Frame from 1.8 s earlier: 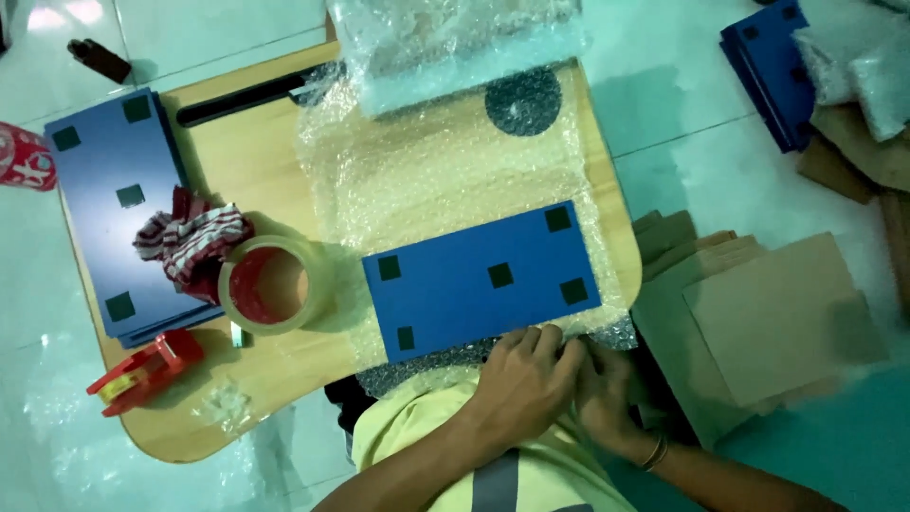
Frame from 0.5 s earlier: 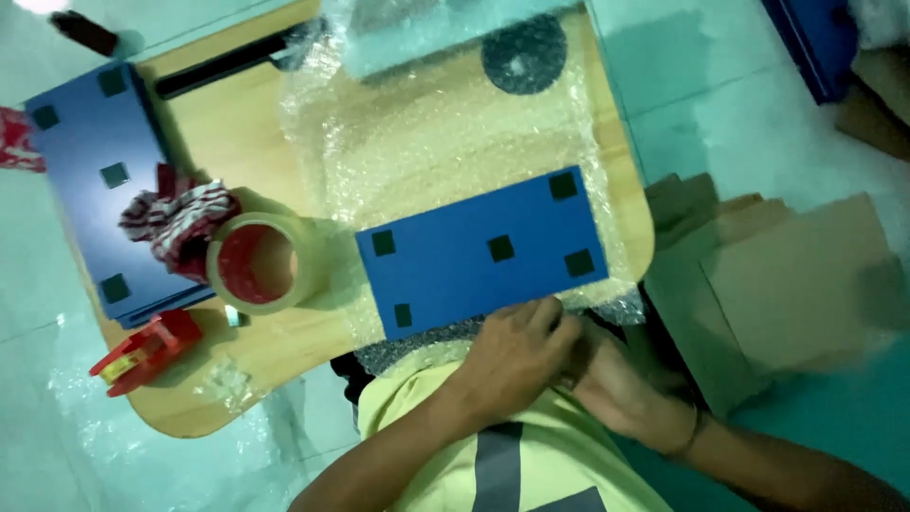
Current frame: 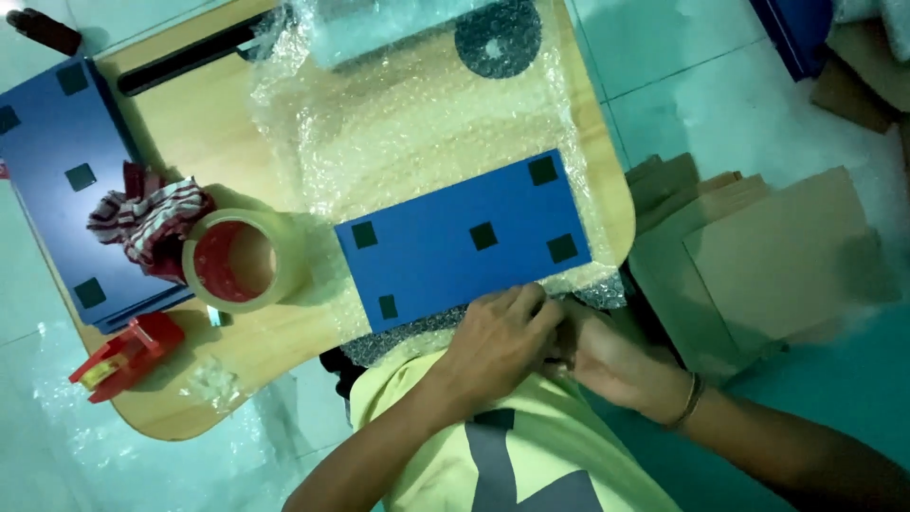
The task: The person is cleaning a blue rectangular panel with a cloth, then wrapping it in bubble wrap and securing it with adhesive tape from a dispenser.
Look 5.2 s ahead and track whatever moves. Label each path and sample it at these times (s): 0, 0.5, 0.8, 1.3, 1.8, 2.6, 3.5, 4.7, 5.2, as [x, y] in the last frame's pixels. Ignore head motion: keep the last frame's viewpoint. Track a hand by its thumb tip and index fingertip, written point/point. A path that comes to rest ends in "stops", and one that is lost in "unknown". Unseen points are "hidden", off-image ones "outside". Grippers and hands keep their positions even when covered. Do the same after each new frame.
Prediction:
left hand: [562, 323]/[551, 320] [550, 316]/[554, 310] [547, 340]/[548, 329] [519, 359]/[517, 342] [380, 349]/[362, 332] [433, 334]/[383, 234] [425, 325]/[374, 211] [429, 321]/[374, 224] [435, 326]/[377, 225]
right hand: [563, 308]/[531, 317] [576, 272]/[564, 279] [573, 306]/[582, 293] [593, 338]/[582, 317] [604, 366]/[588, 355] [574, 307]/[524, 162] [576, 286]/[535, 129] [587, 277]/[541, 107] [587, 263]/[547, 123]

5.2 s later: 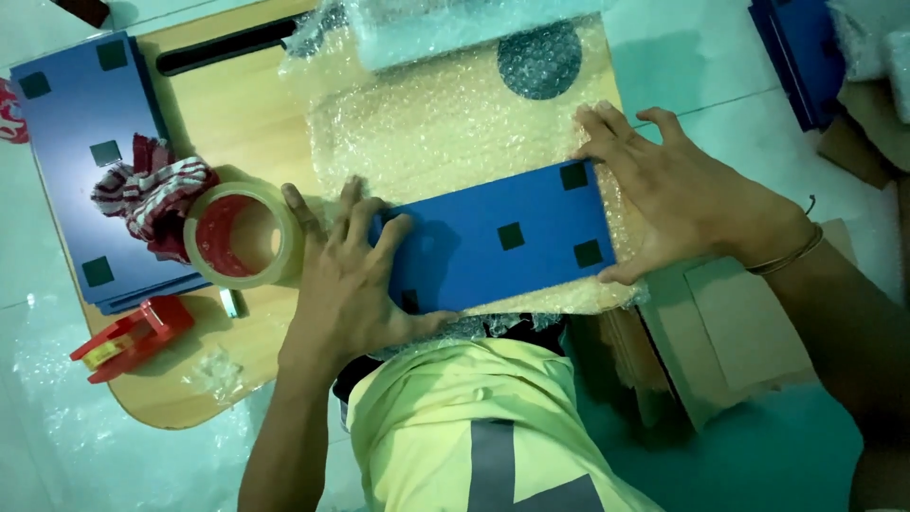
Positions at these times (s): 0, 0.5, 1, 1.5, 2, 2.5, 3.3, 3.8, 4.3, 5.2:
red and white checked cloth: [154, 195] [154, 195] [154, 195] [154, 195] [154, 195] [154, 195] [504, 215] [456, 309] [519, 260] [110, 234]
left hand: [459, 324]/[413, 220] [429, 338]/[411, 228] [467, 366]/[450, 323] [467, 368]/[450, 342] [341, 357]/[291, 337] [146, 260]/[133, 227] [496, 241]/[524, 228] [442, 331]/[458, 330] [516, 273]/[520, 278] [110, 265]/[108, 227]
right hand: [607, 276]/[583, 140] [605, 299]/[575, 152] [530, 318]/[535, 309] [530, 316]/[535, 323] [521, 325]/[536, 322] [538, 350]/[556, 328] [623, 291]/[596, 282] [627, 283]/[594, 282] [630, 285]/[602, 278] [613, 276]/[609, 282]

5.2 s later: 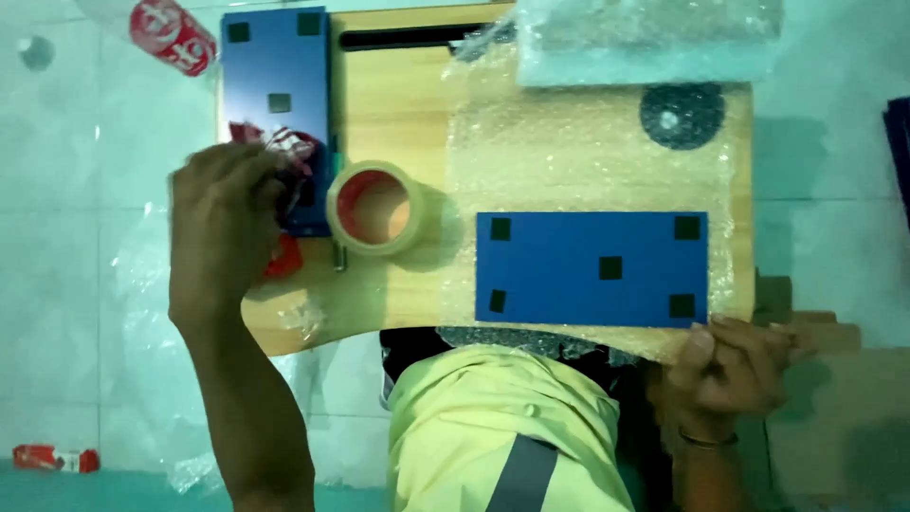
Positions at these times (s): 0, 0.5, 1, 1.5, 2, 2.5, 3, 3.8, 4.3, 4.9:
red tape dispenser: [282, 257] [282, 257] [368, 316] [433, 304] [440, 311] [433, 311] [438, 310] [442, 308] [445, 312] [445, 316]
left hand: [268, 187]/[279, 155] [261, 290]/[238, 236] [367, 354]/[345, 294] [441, 331]/[444, 295] [435, 336]/[440, 296] [422, 337]/[425, 299] [425, 336]/[428, 290] [435, 336]/[429, 287] stops
right hand: [706, 330]/[696, 335] [648, 349]/[619, 363] [507, 361]/[516, 300] [457, 327]/[479, 302] [476, 341]/[498, 335] [489, 344]/[502, 357] [501, 348]/[513, 350] [501, 343]/[511, 348] [504, 336]/[517, 347] [505, 338]/[506, 343]

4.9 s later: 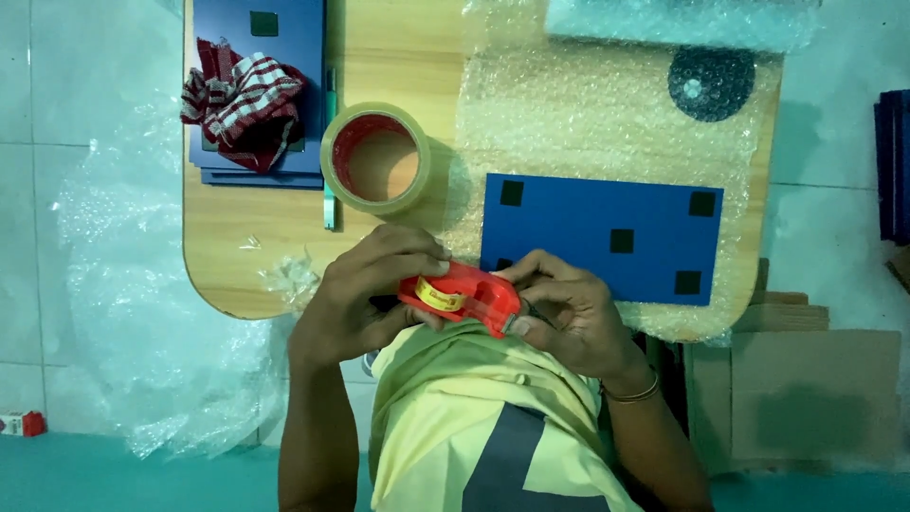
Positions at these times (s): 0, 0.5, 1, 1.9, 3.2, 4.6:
red tape dispenser: [459, 296] [460, 294] [464, 300] [307, 234] [246, 222] [246, 222]
left hand: [444, 320]/[447, 265] [444, 324]/[447, 268] [451, 329]/[451, 271] [309, 268]/[268, 218] [511, 344]/[507, 334] [513, 313]/[514, 323]
right hand: [514, 317]/[513, 321] [516, 321]/[510, 315] [516, 322]/[512, 316] [540, 336]/[538, 323] [504, 355]/[512, 333] [524, 299]/[524, 303]

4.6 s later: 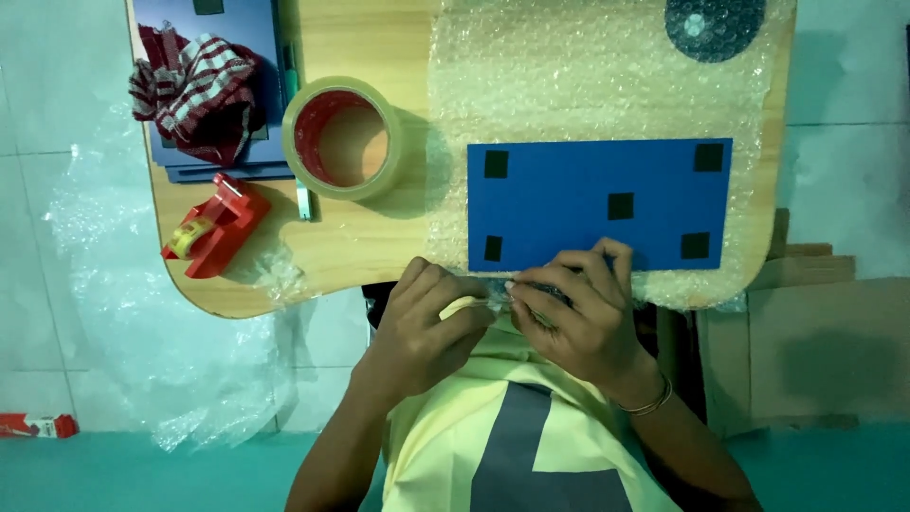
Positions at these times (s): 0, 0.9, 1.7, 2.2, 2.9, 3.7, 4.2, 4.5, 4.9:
red tape dispenser: [215, 228] [215, 228] [215, 228] [215, 228] [215, 228] [215, 228] [215, 228] [215, 228] [215, 246]
left hand: [497, 303]/[498, 314] [502, 276]/[507, 281] [499, 242]/[495, 226] [489, 224]/[493, 209] [500, 241]/[494, 216] [494, 232]/[488, 223] [296, 254]/[253, 267] [203, 255]/[96, 236] [233, 273]/[168, 239]
right hand: [509, 287]/[510, 291] [512, 282]/[519, 263] [516, 264]/[522, 228] [517, 265]/[522, 226] [516, 265]/[527, 220] [607, 321]/[643, 272] [661, 305]/[676, 283] [672, 295]/[704, 258] [682, 272]/[705, 237]

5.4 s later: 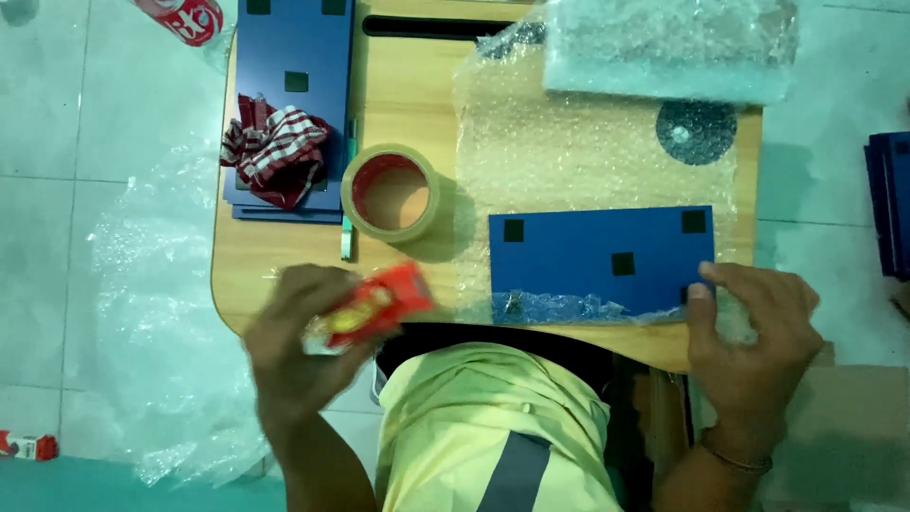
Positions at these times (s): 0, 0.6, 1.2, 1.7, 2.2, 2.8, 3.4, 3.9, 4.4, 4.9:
red tape dispenser: [375, 304] [490, 316] [484, 323] [484, 325] [484, 330] [484, 325] [492, 332] [496, 340] [504, 336] [422, 306]
left hand: [393, 332]/[355, 286] [469, 346]/[494, 304] [470, 353]/[484, 309] [479, 331]/[483, 304] [477, 336]/[483, 308] [482, 342]/[485, 304] [490, 346]/[496, 315] [496, 358]/[501, 323] [506, 355]/[510, 321] [438, 325]/[417, 285]
right hand: [697, 292]/[707, 269] [509, 343]/[525, 319] [544, 352]/[553, 357] [547, 348]/[555, 365] [544, 345]/[554, 370] [543, 341]/[551, 359] [549, 345]/[549, 357] [559, 344]/[561, 364] [575, 347]/[551, 323] [598, 342]/[590, 339]

